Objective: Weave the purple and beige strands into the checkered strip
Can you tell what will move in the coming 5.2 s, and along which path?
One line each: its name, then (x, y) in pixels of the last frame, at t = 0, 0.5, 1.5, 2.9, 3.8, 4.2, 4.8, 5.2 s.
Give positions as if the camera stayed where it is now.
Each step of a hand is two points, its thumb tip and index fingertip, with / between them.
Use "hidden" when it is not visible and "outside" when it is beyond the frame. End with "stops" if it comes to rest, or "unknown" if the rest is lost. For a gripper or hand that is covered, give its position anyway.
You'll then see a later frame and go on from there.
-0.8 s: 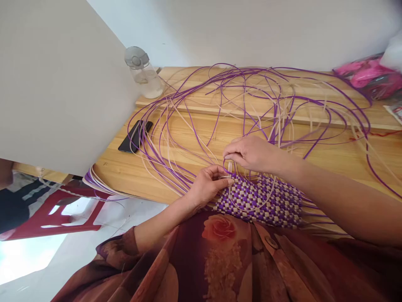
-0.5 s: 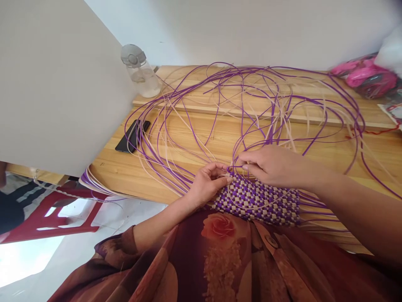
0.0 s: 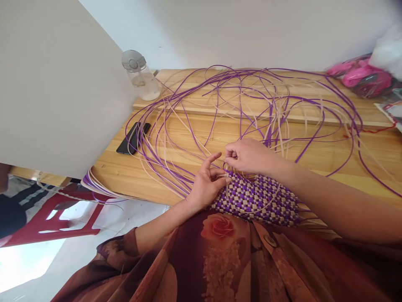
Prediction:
pair of beige strands: hidden hidden (230, 170) (253, 175) (268, 154) (274, 146) hidden hidden
pair of purple strands: hidden hidden hidden hidden hidden hidden (238, 168) (228, 163)
left hand: (235, 179)/(222, 157) (232, 180)/(227, 164) (235, 169)/(227, 175) (237, 174)/(228, 177) (235, 172)/(228, 174) (234, 172)/(227, 174) (238, 172)/(229, 174) (237, 172)/(229, 174)
right hand: (229, 158)/(232, 161) (234, 162)/(240, 167) (239, 177)/(249, 184) (235, 174)/(236, 176) unknown

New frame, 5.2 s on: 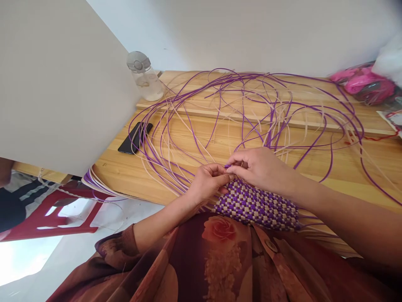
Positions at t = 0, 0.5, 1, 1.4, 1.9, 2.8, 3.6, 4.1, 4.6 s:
pair of purple strands: (229, 166) (213, 156) (198, 146) (174, 171) (123, 194) hidden (139, 205) (149, 178) (146, 177)
left hand: (238, 175)/(229, 177) (234, 175)/(227, 177) (235, 175)/(227, 177) (236, 175)/(231, 175) (228, 172)/(228, 172) unknown

